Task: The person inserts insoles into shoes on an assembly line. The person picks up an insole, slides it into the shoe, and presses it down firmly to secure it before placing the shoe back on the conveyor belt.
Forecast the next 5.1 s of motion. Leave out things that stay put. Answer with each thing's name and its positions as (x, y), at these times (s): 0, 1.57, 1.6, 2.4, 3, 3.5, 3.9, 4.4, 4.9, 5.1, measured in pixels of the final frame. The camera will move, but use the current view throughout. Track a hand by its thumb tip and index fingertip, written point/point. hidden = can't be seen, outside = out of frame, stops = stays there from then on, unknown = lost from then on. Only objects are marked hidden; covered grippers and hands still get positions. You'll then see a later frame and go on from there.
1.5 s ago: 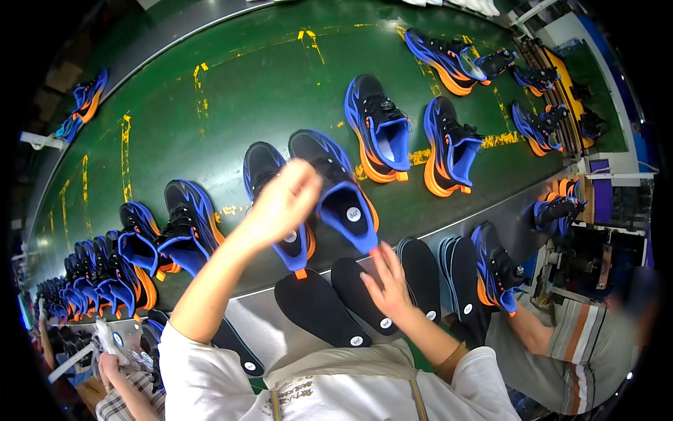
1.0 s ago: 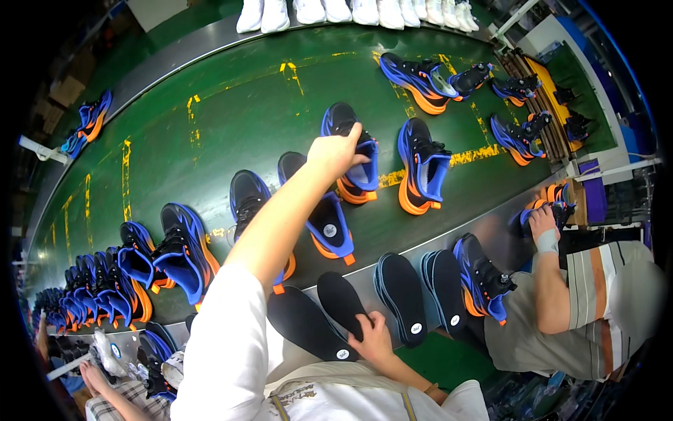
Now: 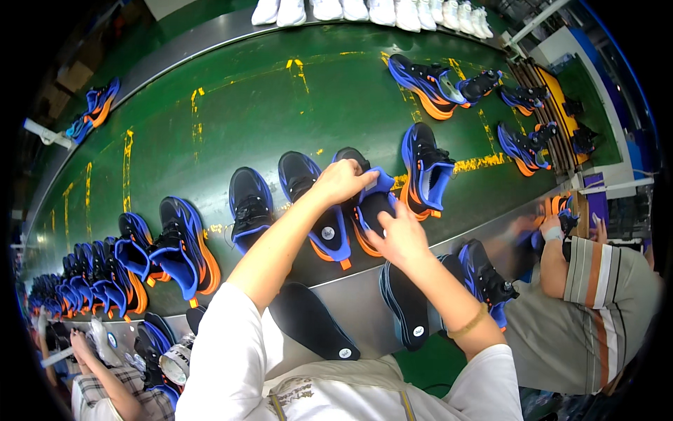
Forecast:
black and blue sneaker with orange sole: (368, 204) (366, 200) (368, 200) (367, 199) (367, 202) (367, 205) (362, 190) (355, 185) stops
black and blue sneaker with orange sole: (426, 171) (426, 171) (426, 171) (426, 171) (426, 171) (426, 171) (426, 171) (428, 174) (414, 187) (413, 185)
black insole with white sticker: (376, 210) (380, 207) (381, 207) (380, 199) (374, 197) (387, 188) (404, 182) (433, 189) stops
black insole with white sticker: (408, 305) (408, 305) (408, 305) (408, 305) (408, 305) (408, 305) (408, 305) (441, 279) (472, 236) (437, 201)
left hand: (377, 172)/(354, 180) (374, 180)/(354, 181) (375, 180)/(354, 181) (378, 179)/(361, 175) (373, 179)/(361, 168) (359, 204)/(358, 188) (348, 148)/(354, 148) (440, 165)/(435, 146) (423, 158)/(402, 162) (422, 161)/(404, 164)
right hand: (373, 230)/(382, 221) (383, 218)/(386, 223) (382, 217)/(385, 221) (377, 220)/(379, 219) (381, 238)/(384, 225) (397, 272)/(400, 257) (384, 243)/(387, 224) (438, 310)/(452, 293) (470, 236)/(469, 238) (435, 210)/(433, 210)

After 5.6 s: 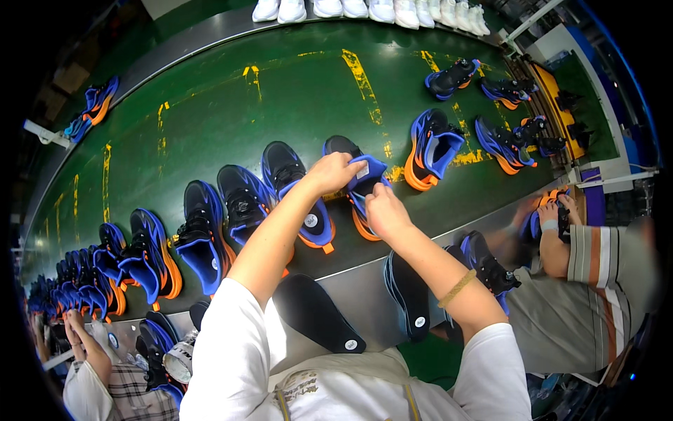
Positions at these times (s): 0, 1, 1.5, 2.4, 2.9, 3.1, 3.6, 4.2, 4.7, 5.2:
black and blue sneaker with orange sole: (357, 187) (352, 190) (354, 196) (350, 192) (364, 203) (364, 203) (364, 203) (364, 203) hidden hidden
black insole with white sticker: (365, 191) (363, 195) (365, 205) (361, 212) hidden hidden hidden hidden hidden hidden
clear jar with printed label: (180, 359) (180, 359) (180, 359) (180, 359) (197, 365) (190, 356) (204, 363) (204, 363) (204, 363) hidden
left hand: (366, 164)/(347, 170) (359, 165)/(340, 180) (361, 181)/(345, 157) (130, 336)/(139, 341) (201, 350)/(194, 351) (204, 342)/(189, 343) outside (431, 417)/(430, 416) outside (379, 398)/(370, 400)
right hand: (367, 207)/(370, 204) (366, 216)/(368, 212) (370, 231)/(379, 226) (380, 243)/(381, 230) (345, 334)/(338, 314) (350, 325)/(342, 308) (345, 317)/(337, 298) (336, 285)/(330, 262) (417, 389)/(410, 383) (398, 388)/(397, 384)

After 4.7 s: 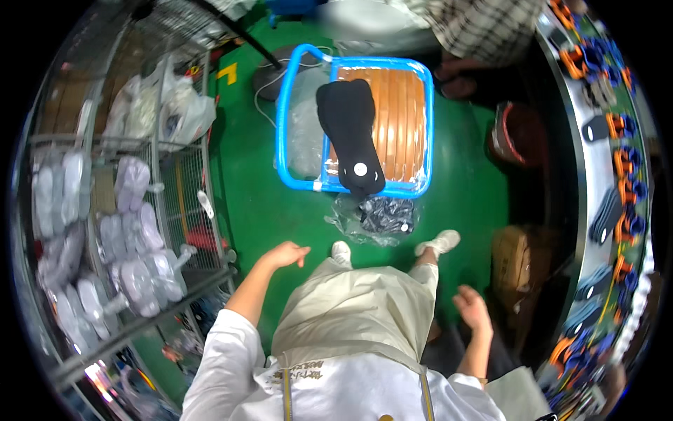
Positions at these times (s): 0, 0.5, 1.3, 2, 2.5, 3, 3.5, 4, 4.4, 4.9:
stack of black insoles with blue edges: hidden (378, 202) (378, 202) (378, 202) (379, 204) (374, 197) (380, 197) (380, 195) (386, 197) (356, 227)
stack of black insoles with blue edges: hidden (385, 225) (385, 225) (385, 225) (395, 226) (389, 221) (395, 221) (400, 214) (400, 217) (370, 246)
left hand: (308, 252)/(302, 263) (343, 239)/(336, 226) (373, 216)/(376, 220) (370, 203)/(374, 193) (369, 214)/(363, 200) (362, 201)/(361, 202) (367, 204)/(363, 203) (366, 194)/(365, 200) (373, 204)/(372, 205) (345, 235)/(344, 238)
right hand: (463, 292)/(468, 282) (355, 267)/(356, 265) (365, 246)/(363, 243) (361, 220)/(369, 223) (383, 229)/(381, 226) (374, 221)/(385, 234) (385, 228)/(390, 232) (396, 224)/(404, 227) (395, 223)/(398, 228) (371, 251)/(362, 246)

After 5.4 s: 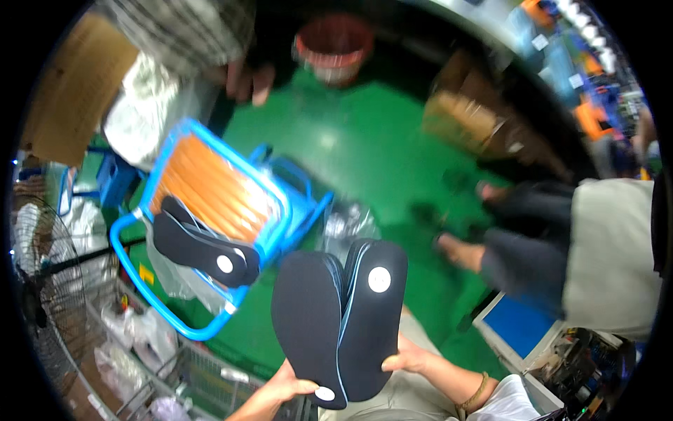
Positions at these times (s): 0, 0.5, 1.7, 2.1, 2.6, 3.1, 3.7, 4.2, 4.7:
stack of black insoles with blue edges: (309, 324) outside outside outside (535, 4) (539, 4) outside outside outside
stack of black insoles with blue edges: (372, 318) (545, 62) (570, 23) (586, 57) (585, 54) (582, 53) (566, 47) hidden hidden
left hand: (317, 387)/(319, 344) (323, 273)/(348, 101) outside (557, 8)/(501, 0) (563, 19)/(505, 4) (557, 12)/(501, 8) outside/(509, 9) unknown
right hand: (376, 366)/(378, 302) (630, 133)/(575, 37) (569, 7)/outside (578, 26)/(584, 34) (575, 22)/(579, 26) (589, 32)/(584, 42) (586, 31)/(567, 34) unknown

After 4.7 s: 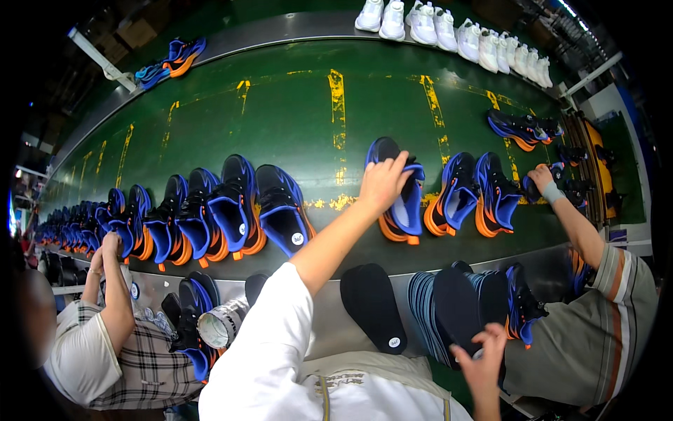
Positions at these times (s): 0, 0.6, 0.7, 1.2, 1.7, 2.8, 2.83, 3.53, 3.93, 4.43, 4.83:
black and blue sneaker with orange sole: (451, 195) (451, 195) (451, 195) (451, 195) (451, 195) (451, 195) (451, 195) (439, 200) (442, 201) (436, 200) (433, 201)
black insole with white sticker: (459, 310) (405, 193) (401, 193) (405, 197) (404, 201) (407, 210) stops
black insole with white sticker: (493, 300) (493, 300) (493, 300) (493, 300) (493, 300) (506, 301) (504, 301) (456, 217) (452, 209) (443, 207) (438, 210)
left hand: (407, 172)/(401, 155) (400, 164)/(391, 177) (399, 165)/(389, 178) (399, 171)/(390, 179) (395, 169)/(390, 154) (430, 154)/(434, 142) (445, 166)/(452, 150) (454, 176)/(444, 172) (449, 179)/(438, 167) (450, 181)/(434, 187) (447, 184)/(436, 183)
right hand: (454, 348)/(475, 334) (401, 204)/(404, 204) (401, 210)/(406, 205) (401, 213)/(401, 213) (409, 225)/(411, 223) (498, 333)/(514, 313) (496, 334)/(514, 313) (459, 222)/(459, 221) (453, 231)/(459, 225) (442, 216)/(443, 215) (443, 225)/(443, 222)

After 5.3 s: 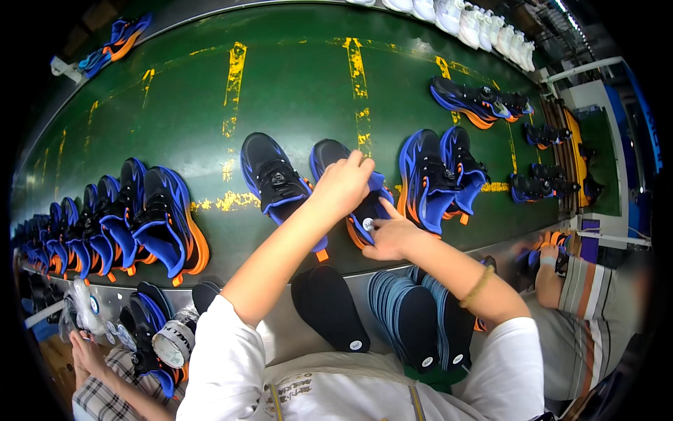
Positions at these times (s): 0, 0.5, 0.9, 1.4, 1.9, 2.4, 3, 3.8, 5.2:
black and blue sneaker with orange sole: (425, 181) (425, 181) (425, 181) (425, 181) (411, 190) (407, 190) (405, 189) (407, 192) (395, 181)
black insole with white sticker: (419, 327) (419, 327) (422, 317) (438, 310) (443, 212) (415, 200) (411, 194) (416, 208) hidden
left hand: (360, 179)/(363, 164) (343, 204)/(342, 193) (339, 184)/(340, 170) (406, 138)/(391, 139) (435, 163)/(416, 158) (423, 161)/(403, 166) (426, 168)/(407, 173) (415, 185)/(417, 165) (469, 173)/(470, 166)
right hand: (365, 248)/(377, 236) (382, 272)/(378, 252) (417, 339)/(427, 318) (438, 351)/(462, 329) (462, 234)/(461, 233) (420, 230)/(428, 215) (409, 211)/(407, 209) (418, 237)/(418, 229) (499, 269)/(499, 261)

